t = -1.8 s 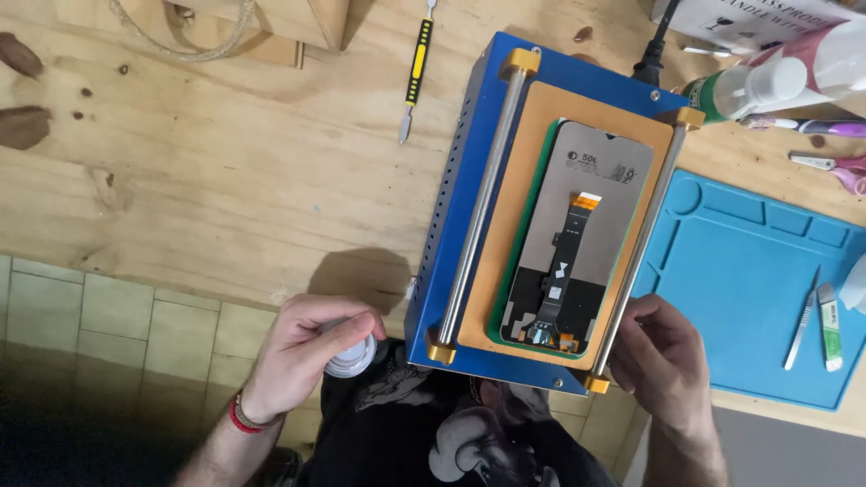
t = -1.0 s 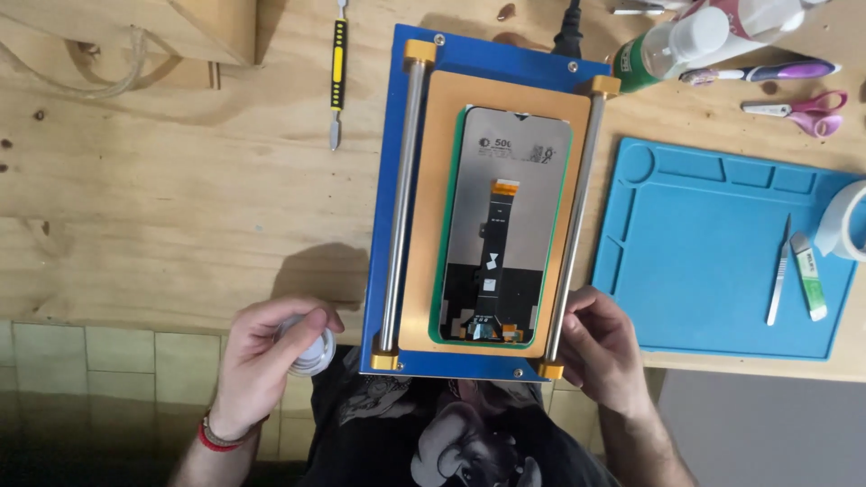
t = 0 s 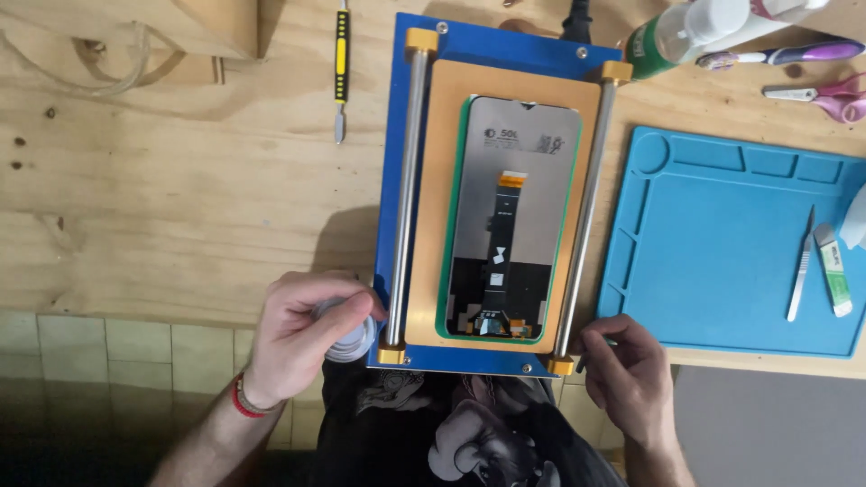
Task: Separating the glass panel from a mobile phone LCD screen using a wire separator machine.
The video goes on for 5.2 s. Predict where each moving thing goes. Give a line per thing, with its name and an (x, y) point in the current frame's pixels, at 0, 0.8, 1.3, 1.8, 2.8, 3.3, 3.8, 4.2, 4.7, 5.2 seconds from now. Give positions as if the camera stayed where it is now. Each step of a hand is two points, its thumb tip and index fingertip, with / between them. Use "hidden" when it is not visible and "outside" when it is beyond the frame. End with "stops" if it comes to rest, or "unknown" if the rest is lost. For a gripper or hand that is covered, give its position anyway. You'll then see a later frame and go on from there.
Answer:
white wire spool: (348, 334) (307, 372) (295, 361) (320, 341) (333, 348) (308, 371) (302, 363) (316, 342) (343, 341) (339, 348)
small metal rod (wire handle): (580, 363) (593, 336) hidden hidden hidden hidden hidden hidden (576, 383) hidden
left hand: (370, 300)/(383, 316) (324, 341)/(344, 354) (312, 328)/(326, 346) (337, 308)/(350, 325) (355, 316)/(369, 334) (328, 340)/(347, 353) (316, 330)/(331, 345) (328, 306)/(343, 321) (357, 308)/(374, 322) (365, 313)/(378, 332)
right hand: (592, 334)/(588, 342) (606, 297)/(601, 302) (594, 309)/(589, 314) (584, 330)/(581, 338) (598, 323)/(594, 331) (605, 306)/(603, 311) (595, 321)/(586, 328) (584, 333)/(579, 345) (575, 352)/(569, 363) (600, 331)/(594, 342)

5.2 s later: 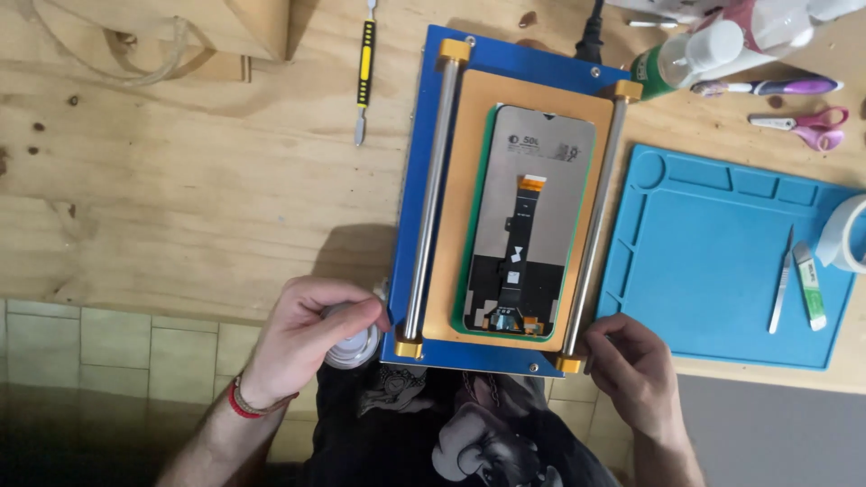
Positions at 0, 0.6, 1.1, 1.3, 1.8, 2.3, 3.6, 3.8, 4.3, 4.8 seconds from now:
white wire spool: (350, 340) (316, 358) (314, 330) (329, 328) (347, 319) (351, 319) (306, 292) (310, 295) (322, 297) (322, 292)
small metal rod (wire handle): hidden hidden hidden (567, 377) (606, 409) hidden hidden hidden hidden hidden
left hand: (378, 306)/(389, 326) (340, 322)/(351, 346) (329, 296)/(343, 305) (347, 294)/(360, 304) (368, 283)/(381, 302) (371, 284)/(384, 300) (331, 258)/(338, 273) (334, 264)/(341, 274) (350, 268)/(354, 279) (354, 268)/(357, 281)
right hand: (596, 334)/(590, 345) (596, 311)/(590, 318) (578, 333)/(574, 344) (571, 343)/(568, 355) (603, 381)/(602, 396) (519, 452)/(515, 442) (503, 418)/(488, 405) (501, 427)/(489, 412) (498, 435)/(490, 420) (503, 436)/(496, 424)

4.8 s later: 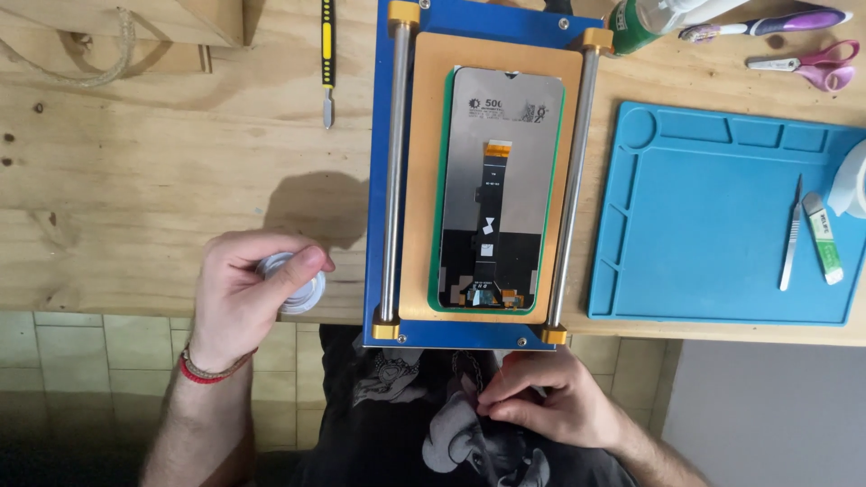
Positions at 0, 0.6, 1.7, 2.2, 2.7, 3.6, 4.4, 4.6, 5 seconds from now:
white wire spool: (294, 281) (275, 278) (285, 273) (300, 270) (255, 267) (254, 282) (281, 275) (266, 269) (233, 272)
small metal rod (wire handle): hidden hidden hidden hidden hidden (470, 391) (462, 398) (467, 390) (477, 375)
left hand: (324, 254)/(330, 268) (301, 245)/(308, 262) (313, 245)/(318, 259) (334, 242)/(336, 257) (285, 236)/(290, 251) (284, 249)/(290, 263) (311, 248)/(318, 259) (298, 239)/(302, 252) (263, 241)/(270, 253)
right hand: (490, 414)/(484, 402) (508, 440)/(495, 426) (466, 418)/(461, 403) (461, 416)/(453, 410) (484, 406)/(470, 402) (461, 403)/(450, 400) (459, 410)/(442, 399) (464, 404)/(447, 388) (473, 384)/(452, 380)

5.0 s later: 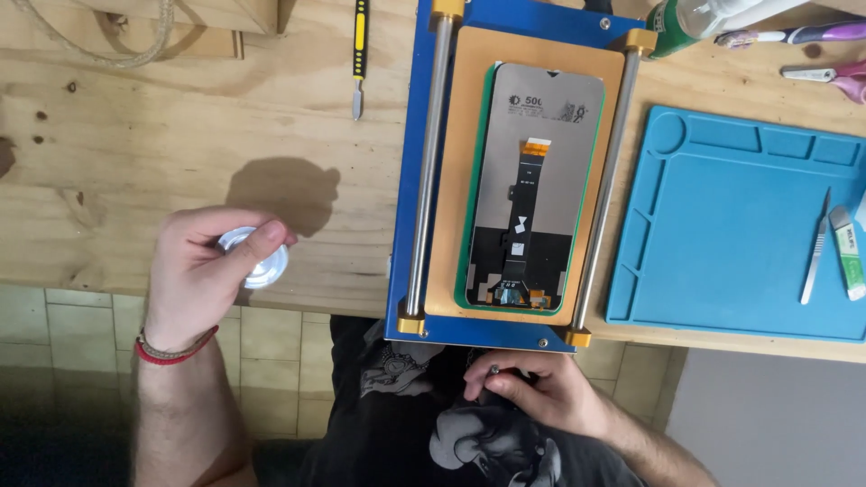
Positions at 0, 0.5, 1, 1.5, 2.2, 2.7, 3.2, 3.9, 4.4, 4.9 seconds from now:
white wire spool: (254, 257) (257, 262) (302, 270) (287, 255) (251, 256) (269, 266) (276, 253) (275, 258) (275, 254) (260, 251)
small metal rod (wire handle): (492, 372) (488, 376) (477, 396) (498, 432) (499, 397) (475, 392) (542, 446) (450, 403) (550, 457) (494, 423)
left hand: (285, 227)/(290, 240) (285, 227)/(293, 243) (335, 243)/(338, 256) (318, 226)/(321, 241) (277, 222)/(286, 239) (296, 236)/(305, 250) (300, 218)/(309, 235) (300, 225)/(309, 240) (302, 222)/(310, 237) (287, 218)/(295, 235)
right hand: (489, 381)/(466, 376) (484, 389)/(467, 392) (475, 400)/(464, 401) (494, 432)/(478, 430) (491, 410)/(466, 420) (464, 401)/(451, 402) (525, 453)/(505, 465) (441, 411)/(428, 410) (528, 462)/(513, 478) (483, 435)/(464, 445)

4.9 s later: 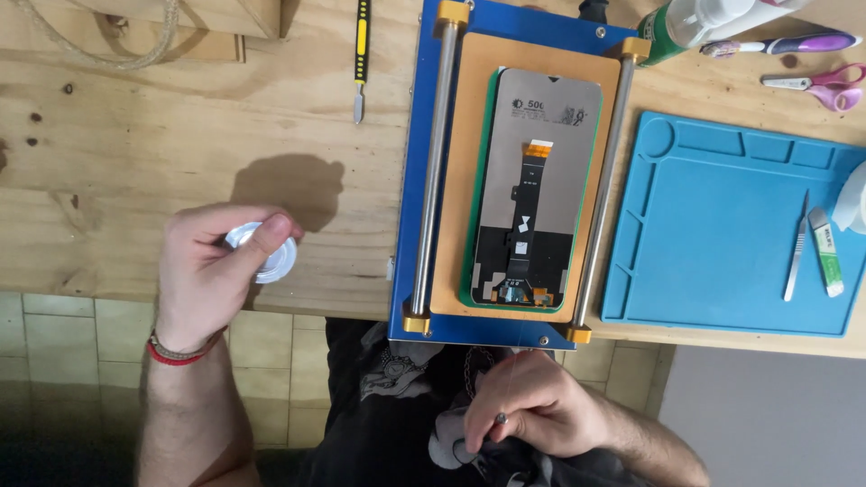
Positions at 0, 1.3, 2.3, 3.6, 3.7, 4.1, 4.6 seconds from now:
white wire spool: (262, 253) (243, 253) (286, 273) (273, 355) (273, 357) (243, 363) (258, 428)
small metal rod (wire handle): (499, 419) (521, 399) (466, 401) (520, 388) (519, 386) (518, 371) (514, 371)
left hand: (290, 219)/(297, 237) (265, 216)/(276, 232) (317, 246)/(322, 254) (302, 321)/(311, 340) (300, 324)/(312, 341) (273, 330)/(275, 354) (295, 400)/(294, 428)
right hand: (490, 431)/(470, 442) (510, 412)/(482, 431) (459, 410)/(451, 419) (511, 396)/(498, 401) (512, 393)/(498, 402) (513, 380)/(495, 399) (507, 380)/(490, 398)

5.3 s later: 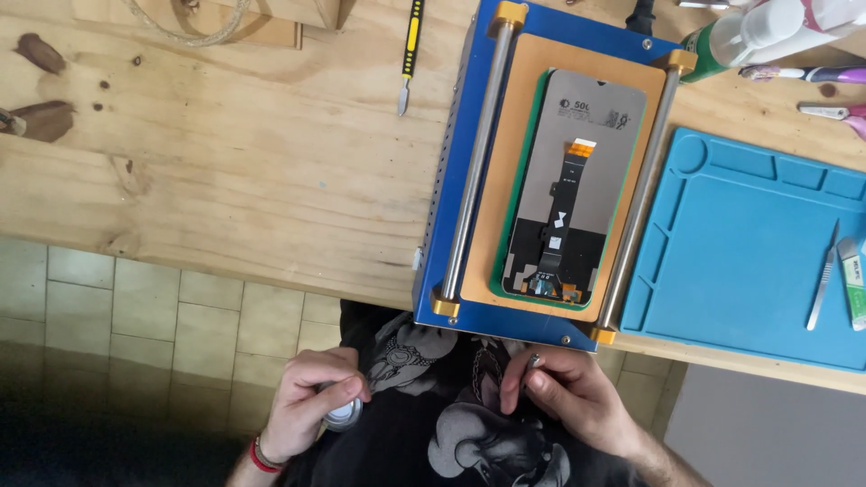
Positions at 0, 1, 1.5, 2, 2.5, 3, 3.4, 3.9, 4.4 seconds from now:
white wire spool: (340, 406) (346, 399) (364, 389) (344, 398) (357, 395) (325, 395) (358, 401) (312, 401) (317, 326)
small metal rod (wire handle): (533, 364) (527, 364) (518, 375) (541, 358) (515, 372) (553, 360) (511, 378) (629, 378) (676, 319)
left hand: (361, 381)/(369, 402) (365, 376)/(377, 390) (385, 367)/(396, 383) (370, 380)/(371, 397) (380, 379)/(388, 389) (359, 379)/(354, 396) (386, 385)/(391, 400) (325, 379)/(342, 402) (320, 290)/(342, 308)
right hand: (529, 372)/(505, 391) (519, 378)/(496, 407) (509, 387)/(496, 413) (538, 371)/(511, 402) (506, 383)/(503, 414) (550, 371)/(525, 406) (505, 388)/(505, 419) (626, 395)/(610, 407) (687, 319)/(676, 352)

